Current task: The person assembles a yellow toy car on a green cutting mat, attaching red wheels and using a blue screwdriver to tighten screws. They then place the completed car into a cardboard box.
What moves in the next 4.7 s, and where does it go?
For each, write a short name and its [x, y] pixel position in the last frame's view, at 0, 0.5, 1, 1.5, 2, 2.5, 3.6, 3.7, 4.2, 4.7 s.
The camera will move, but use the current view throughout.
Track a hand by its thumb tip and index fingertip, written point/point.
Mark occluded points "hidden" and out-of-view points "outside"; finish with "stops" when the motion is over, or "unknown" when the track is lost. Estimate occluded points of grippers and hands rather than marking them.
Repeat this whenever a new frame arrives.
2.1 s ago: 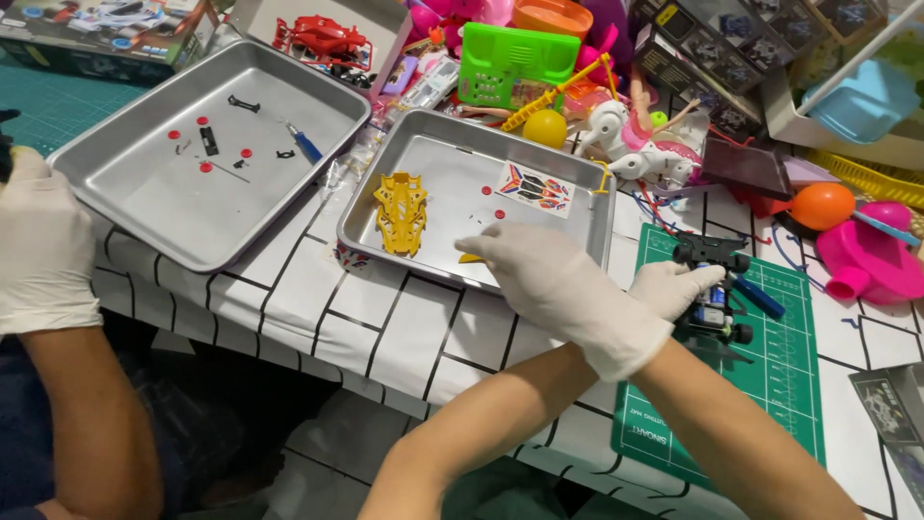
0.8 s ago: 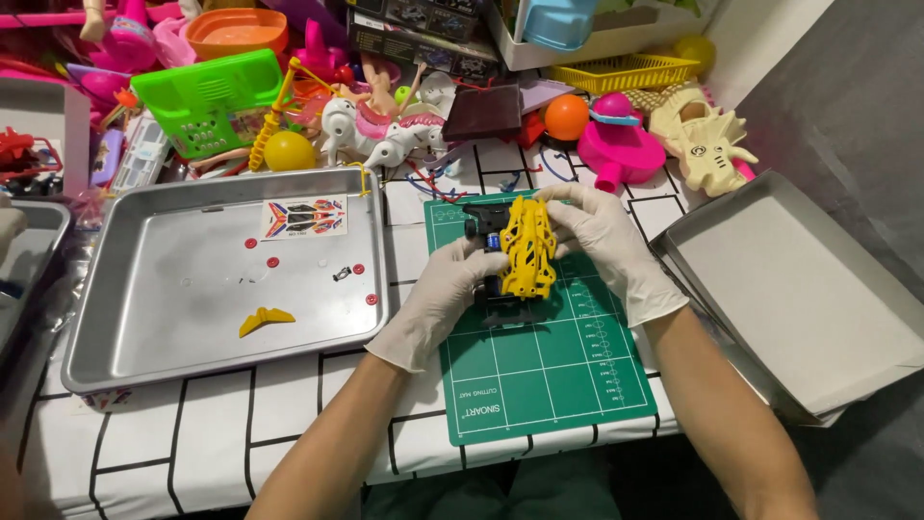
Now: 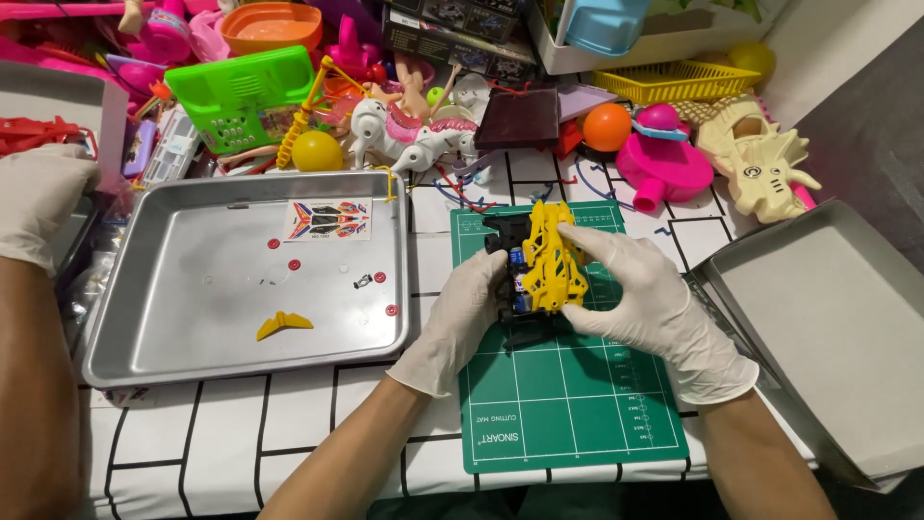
black toy car chassis: [520, 282] [518, 281] [518, 277] [524, 272] [528, 267] [530, 271] [512, 252] [507, 246] [520, 241] [481, 243]
yellow car body shell: [552, 259] [531, 279] [529, 273] [532, 272] [533, 266] [530, 266] [506, 248] [500, 241] [514, 237] [472, 241]
small black body clip: [362, 282] [362, 282] [362, 282] [362, 282] [362, 282] [362, 282] [362, 282] [362, 282] [421, 268] [511, 246]
left hand: [517, 254]/[526, 248] [515, 265]/[529, 248] [515, 260]/[531, 234] [536, 246]/[521, 214] [534, 258]/[519, 222] [541, 271]/[530, 245] [528, 253]/[516, 243] [524, 247]/[511, 240] [515, 238]/[495, 237] [499, 229]/[484, 226]
right hand: [558, 313]/[556, 229] [556, 324]/[536, 257] [546, 316]/[538, 254] [549, 318]/[542, 257] [544, 314]/[541, 254] [552, 312]/[545, 250] [550, 275]/[559, 241] [509, 285]/[508, 270] [373, 284]/[374, 278] [506, 248]/[507, 246]

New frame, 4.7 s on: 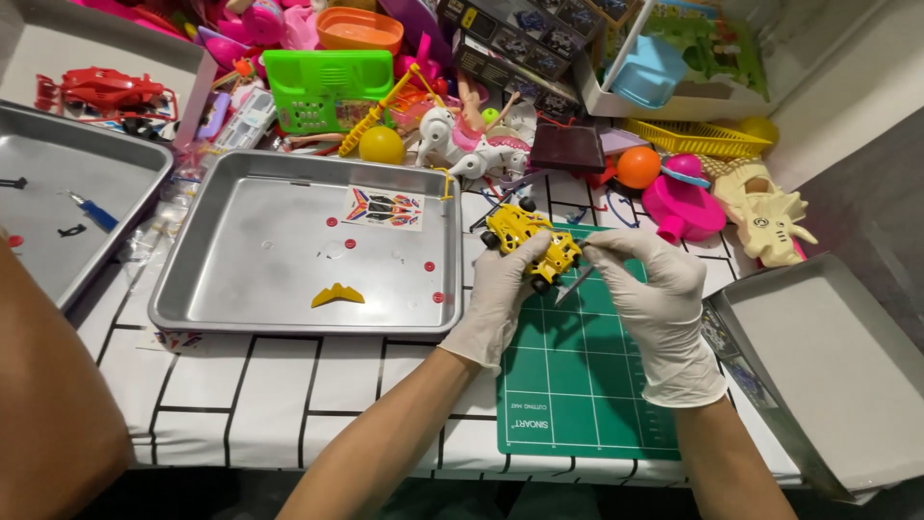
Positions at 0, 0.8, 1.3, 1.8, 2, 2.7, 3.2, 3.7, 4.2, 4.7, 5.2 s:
black toy car chassis: [531, 246] [526, 245] [526, 241] [525, 242] [528, 242] [529, 242] [530, 244] [528, 244] [532, 246] [551, 254] [552, 251]
yellow car body shell: [533, 240] [528, 241] [527, 237] [527, 239] [530, 239] [531, 238] [532, 240] [528, 239] [531, 239] [552, 247] [556, 248]
yellow spoiler wing: [338, 295] [338, 295] [338, 295] [338, 295] [338, 295] [338, 295] [338, 295] [338, 295] [338, 295] [357, 282] [599, 305]
small black body clip: [582, 244] [573, 261] [574, 258] [579, 254] [583, 254] hidden hidden hidden hidden hidden hidden
left hand: [555, 233]/[533, 232] [555, 229]/[524, 227] [563, 230]/[520, 221] [572, 239]/[517, 223] [572, 241]/[518, 223] [568, 229]/[521, 222] [567, 231]/[524, 223] [560, 234]/[521, 226] [525, 223]/[520, 237] [549, 232]/[542, 232] [557, 243]/[547, 225]
right hand: [573, 246]/[578, 244] [577, 265]/[579, 262] [574, 264]/[578, 259] [577, 264]/[582, 249] [580, 260]/[586, 250] [589, 267]/[597, 246] [580, 271]/[592, 251] [592, 273]/[609, 247] [372, 299]/[365, 278] [381, 289]/[369, 276] [603, 299]/[607, 288]

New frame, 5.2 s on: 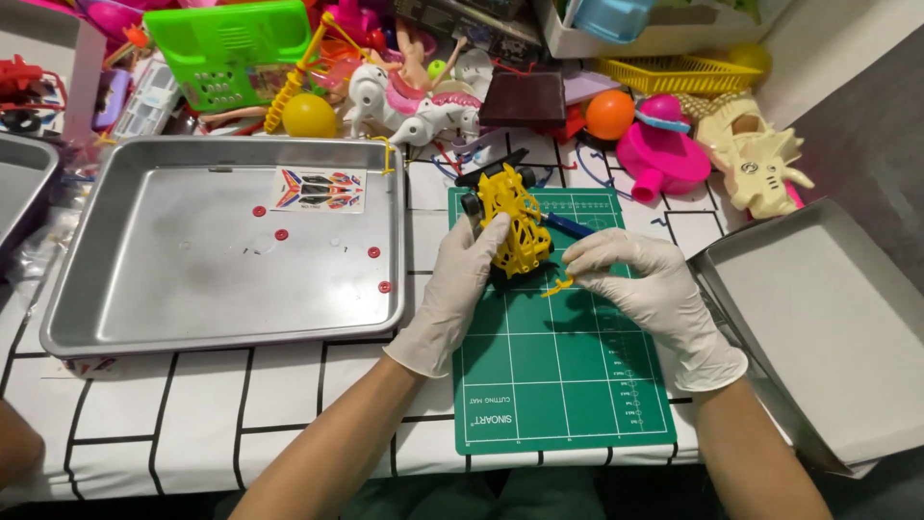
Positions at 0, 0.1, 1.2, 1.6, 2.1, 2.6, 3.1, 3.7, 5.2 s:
black toy car chassis: [508, 224] [507, 219] [520, 215] [528, 217] [532, 219] [532, 221] [531, 221] [515, 214] [502, 237]
yellow car body shell: [513, 220] [511, 215] [523, 213] [531, 216] [534, 218] [535, 220] [535, 220] [519, 212] [501, 225]
yellow spoiler wing: [559, 286] [551, 293] [542, 280] [539, 278] [538, 279] [537, 281] [534, 281] [533, 273] [524, 264]
left hand: [510, 215]/[502, 194] [509, 214]/[499, 189] [509, 219]/[512, 195] [519, 226]/[521, 198] [523, 229]/[524, 200] [526, 229]/[525, 198] [528, 231]/[526, 198] [538, 231]/[510, 196] [521, 226]/[500, 212]
right hand: [566, 276]/[568, 264] [558, 287]/[561, 277] [555, 283]/[569, 271] [550, 285]/[565, 269] [551, 282]/[564, 267] [551, 279]/[563, 268] [549, 276]/[557, 266] [547, 271]/[551, 256] [602, 226]/[596, 210]

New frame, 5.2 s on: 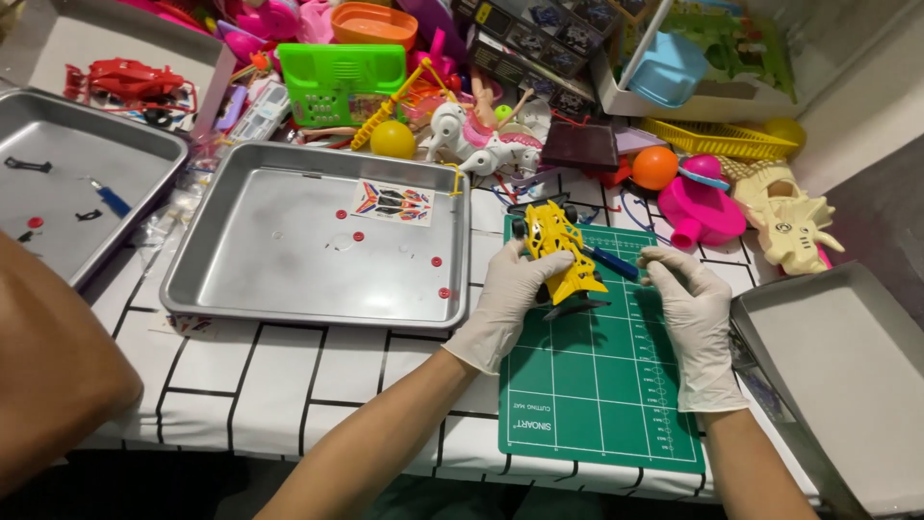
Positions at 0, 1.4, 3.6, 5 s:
yellow spoiler wing: [577, 286] [592, 281] [586, 272] [599, 268]
small red wheel: [436, 261] hidden [611, 292] [623, 272]
small red wheel: [443, 292] [443, 292] [443, 292] [592, 313]
left hand: [580, 251]/[557, 239] [568, 247]/[542, 239] [495, 278]/[470, 277] [573, 236]/[553, 234]
right hand: [649, 262]/[645, 248] [445, 266]/[436, 256] [446, 273]/[443, 264] [581, 321]/[591, 294]

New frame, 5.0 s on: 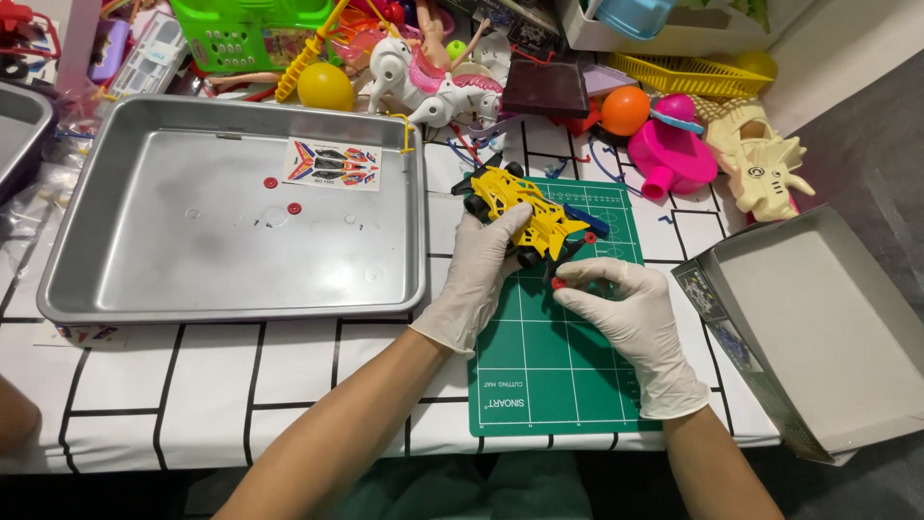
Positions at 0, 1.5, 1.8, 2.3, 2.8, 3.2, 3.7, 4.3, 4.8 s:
black toy car chassis: [525, 218] [527, 215] [526, 214] [526, 215] [526, 214] [526, 213] [526, 215] [522, 210] [553, 217]
yellow car body shell: [524, 211] [525, 208] [524, 207] [525, 208] [524, 207] [525, 207] [524, 208] [522, 205] [552, 209]
yellow spoiler wing: [564, 235] [568, 233] [568, 232] [569, 233] [568, 231] [569, 231] [568, 233] [566, 231] [588, 235]
small red wheel: [591, 237] [590, 237] [591, 237] [591, 237] [590, 236] [591, 237] [590, 239] [604, 243] [613, 246]
left hand: [535, 202]/[512, 197] [534, 201]/[510, 193] [537, 201]/[513, 194] [536, 202]/[509, 195] [535, 200]/[508, 193] [536, 201]/[509, 195] [536, 203]/[510, 197] [513, 202]/[513, 206] [549, 209]/[520, 205]
right hand: [548, 296]/[557, 266] [556, 285]/[557, 267] [551, 287]/[553, 269] [551, 285]/[552, 266] [549, 290]/[550, 269] [547, 291]/[549, 272] [545, 295]/[550, 271] [507, 279]/[510, 270] [310, 214]/[300, 206]

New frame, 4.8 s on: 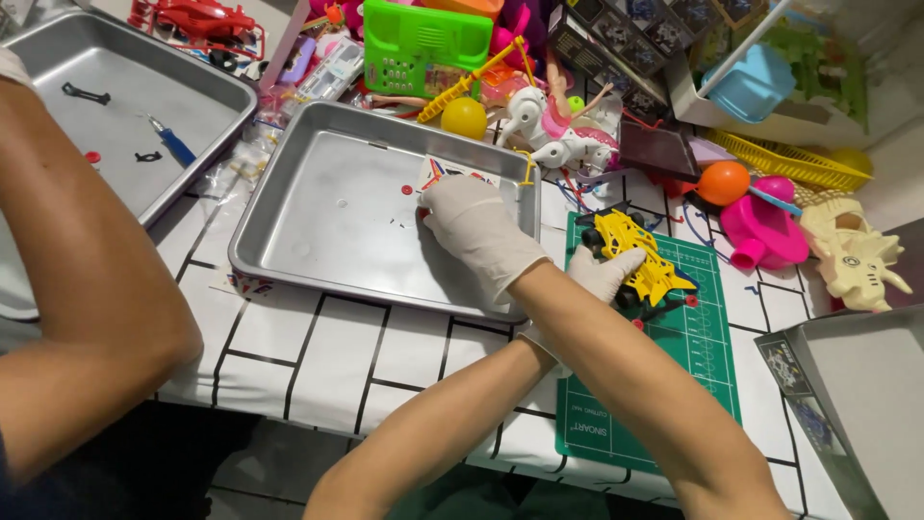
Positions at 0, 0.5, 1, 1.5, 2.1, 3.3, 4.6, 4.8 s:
black toy car chassis: [635, 263] [652, 239] [660, 286] [664, 291] [664, 292] [660, 317] [662, 298] [662, 307]
yellow car body shell: [635, 256] [656, 248] [662, 278] [667, 283] [667, 284] [663, 300] [666, 290] [667, 299]
yellow spoiler wing: [667, 286] [667, 299] [666, 318] [665, 326] [666, 326] [670, 313] [658, 325] [650, 333]
small red wheel: [692, 300] [693, 321] [696, 351] [692, 359] [693, 359] [695, 347] [677, 368] [665, 380]
small red wheel: [638, 325] [630, 330] [618, 337] [617, 341] [618, 342] [624, 336] [606, 332] [598, 334]
small red wheel: [423, 212] [521, 209] [710, 240] [699, 241] [697, 241] hidden [714, 260] [725, 275]
small red wheel: [406, 189] [406, 189] [406, 189] [406, 189] [406, 189] [406, 189] [698, 221] [694, 243]
left hand: [635, 255]/[602, 247] [648, 259]/[618, 249] [687, 278]/[661, 264] [690, 284]/[663, 267] [694, 285]/[664, 267] [676, 269]/[648, 267] [675, 284]/[668, 280] [683, 297]/[666, 289]
right hand: [430, 218]/[422, 209] [524, 216]/[515, 186] [706, 247]/[716, 219] [692, 245]/[701, 225] [690, 247]/[696, 226] [584, 206]/[572, 184] [698, 229]/[693, 208] [693, 251]/[694, 225]

